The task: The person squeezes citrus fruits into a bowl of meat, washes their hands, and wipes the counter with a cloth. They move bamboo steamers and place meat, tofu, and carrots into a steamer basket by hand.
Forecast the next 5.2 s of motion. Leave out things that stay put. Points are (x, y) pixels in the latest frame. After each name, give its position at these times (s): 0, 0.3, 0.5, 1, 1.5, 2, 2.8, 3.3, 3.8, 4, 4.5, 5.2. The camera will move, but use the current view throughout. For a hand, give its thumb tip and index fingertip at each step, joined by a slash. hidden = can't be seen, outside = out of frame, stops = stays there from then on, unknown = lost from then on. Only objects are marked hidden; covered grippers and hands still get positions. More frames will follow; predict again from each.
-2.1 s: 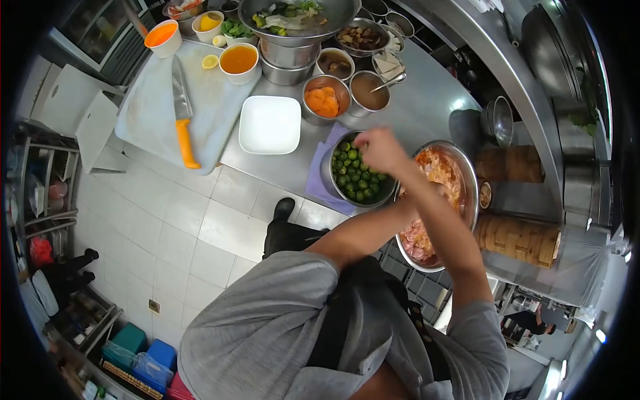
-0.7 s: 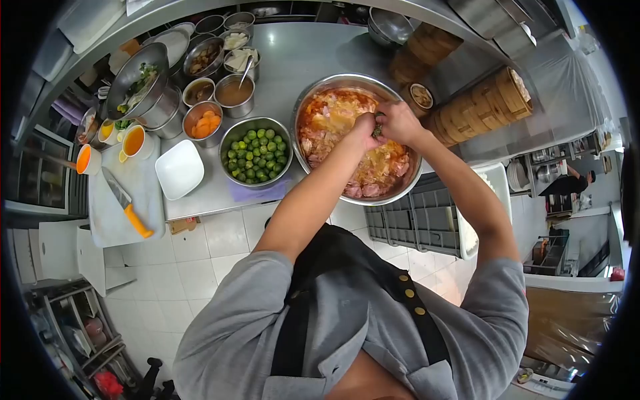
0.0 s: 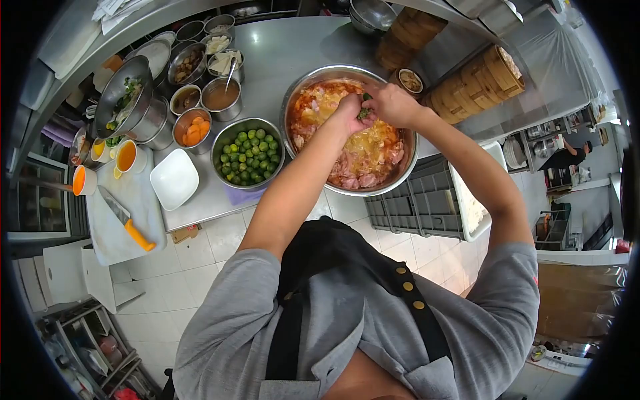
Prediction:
handful of small green citrus fruits: (364, 113) (363, 117) (361, 121) (354, 115) (355, 94) (394, 126) hidden hidden hidden hidden hidden hidden
handful of small green citrus fruits: hidden hidden hidden hidden hidden hidden hidden hidden hidden hidden (345, 123) (359, 121)
left hand: (365, 96)/(370, 96) (364, 99)/(368, 99) (363, 101)/(367, 101) (357, 99)/(362, 100) (355, 89)/(358, 92) (376, 70)/(359, 78) (347, 106)/(349, 107) (367, 113)/(363, 127) (376, 123)/(370, 138) (374, 122)/(369, 138) (350, 104)/(352, 108) (368, 108)/(373, 109)
right hand: (369, 106)/(372, 94) (366, 116)/(368, 100) (363, 121)/(364, 106) (359, 110)/(361, 98) (367, 86)/(367, 80) (394, 124)/(391, 125) (169, 85)/(169, 88) (238, 142)/(238, 135) (237, 148)/(238, 146) (238, 143)/(243, 140) (345, 100)/(334, 87) (373, 124)/(370, 111)

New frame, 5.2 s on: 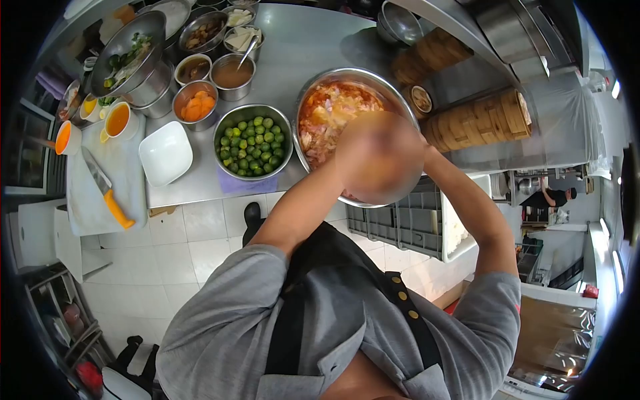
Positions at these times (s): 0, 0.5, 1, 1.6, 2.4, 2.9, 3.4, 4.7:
left hand: (382, 122)/(388, 124) (379, 113)/(384, 120) (381, 121)/(387, 123) (373, 116)/(379, 119) (377, 99)/(367, 106) (437, 113)/(416, 112) (469, 101)/(445, 94) (383, 109)/(367, 111)
right hand: (387, 140)/(387, 126) (384, 130)/(381, 120) (376, 140)/(377, 128) (370, 120)/(369, 115) (330, 103)/(333, 71) (401, 234)/(404, 228) (388, 236)/(391, 229) (273, 178)/(273, 180)

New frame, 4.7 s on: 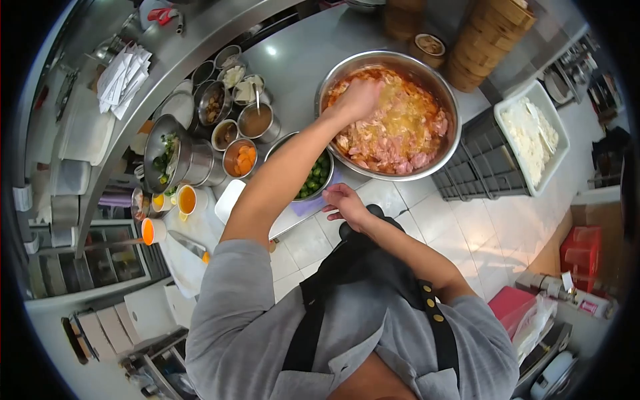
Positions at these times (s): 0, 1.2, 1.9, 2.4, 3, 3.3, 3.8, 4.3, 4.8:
steel bowl of green citrus fruits: (308, 172) (297, 169) (311, 207) (306, 251) outside outside outside outside outside
left hand: (383, 82)/(373, 91) (380, 99)/(375, 103) (119, 153)/(128, 153) (149, 151)/(155, 153) outside outside outside outside outside
right hand: (326, 190)/(328, 191) (328, 168)/(317, 167) (339, 210)/(335, 210) (332, 248)/(328, 249) (284, 399)/(282, 398) outside outside outside outside

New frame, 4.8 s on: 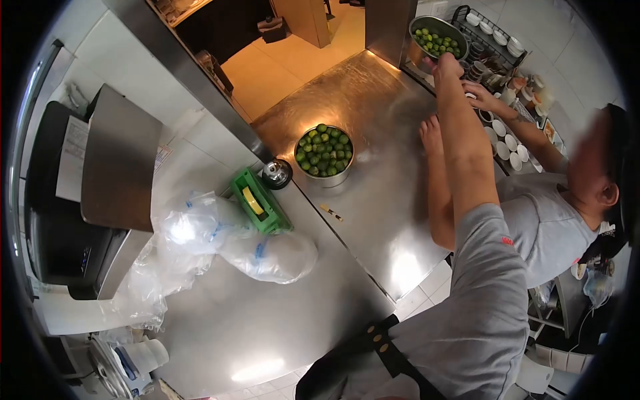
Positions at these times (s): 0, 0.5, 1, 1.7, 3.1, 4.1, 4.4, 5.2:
steel bowl of green citrus fruits: (437, 43) (424, 71) (423, 72) hidden hidden hidden hidden hidden
left hand: (286, 365)/(293, 363) (289, 369)/(298, 366) outside outside unknown
right hand: (445, 53)/(445, 54) (423, 76)/(425, 79) (413, 75)/(411, 70) outside outside unknown

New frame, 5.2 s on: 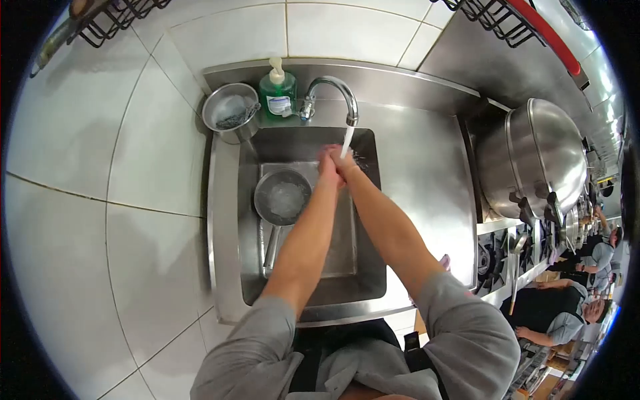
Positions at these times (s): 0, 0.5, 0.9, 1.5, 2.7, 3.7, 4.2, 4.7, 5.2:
chrome faucet: (333, 86) (333, 86) (333, 86) (322, 99) hidden hidden hidden hidden hidden
left hand: (330, 142)/(337, 144) (333, 141)/(343, 143) (339, 143)/(344, 147) (352, 145)/(352, 143) (435, 294)/(450, 287) outside outside outside outside
right hand: (325, 144)/(323, 145) (331, 140)/(331, 140) (338, 142)/(327, 149) (332, 122)/(333, 120) outside outside outside outside outside

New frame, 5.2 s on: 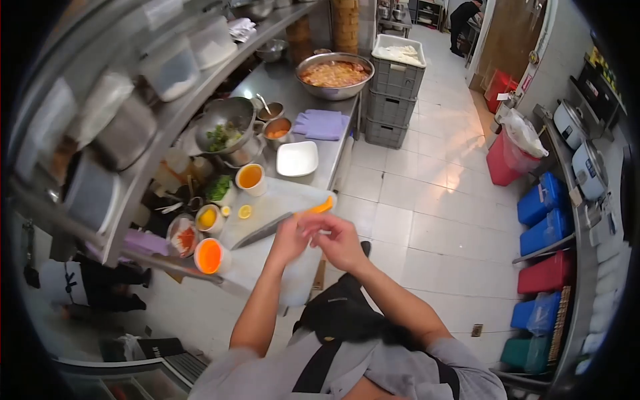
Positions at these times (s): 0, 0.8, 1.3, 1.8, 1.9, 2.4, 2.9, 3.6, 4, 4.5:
small purple cloth: (320, 124) (320, 124) (320, 124) (321, 118) (321, 117) (321, 111) (349, 145) (337, 105) (329, 114) (320, 104)
white paper order ticket: (160, 13) (160, 13) (66, 86) outside outside outside stops
white paper order ticket: (162, 5) (162, 5) (162, 5) outside stops
left hand: (312, 224)/(314, 217) (257, 78)/(252, 76) (56, 105)/(53, 117) outside outside (297, 67)/(286, 66) (334, 131)/(330, 140) unknown
right hand: (315, 240)/(303, 224) (324, 125)/(316, 117) outside/(193, 5) outside outside (314, 117)/(306, 111) (334, 125)/(332, 132) (329, 89)/(329, 92) (327, 116)/(327, 111) (322, 116)/(317, 108)

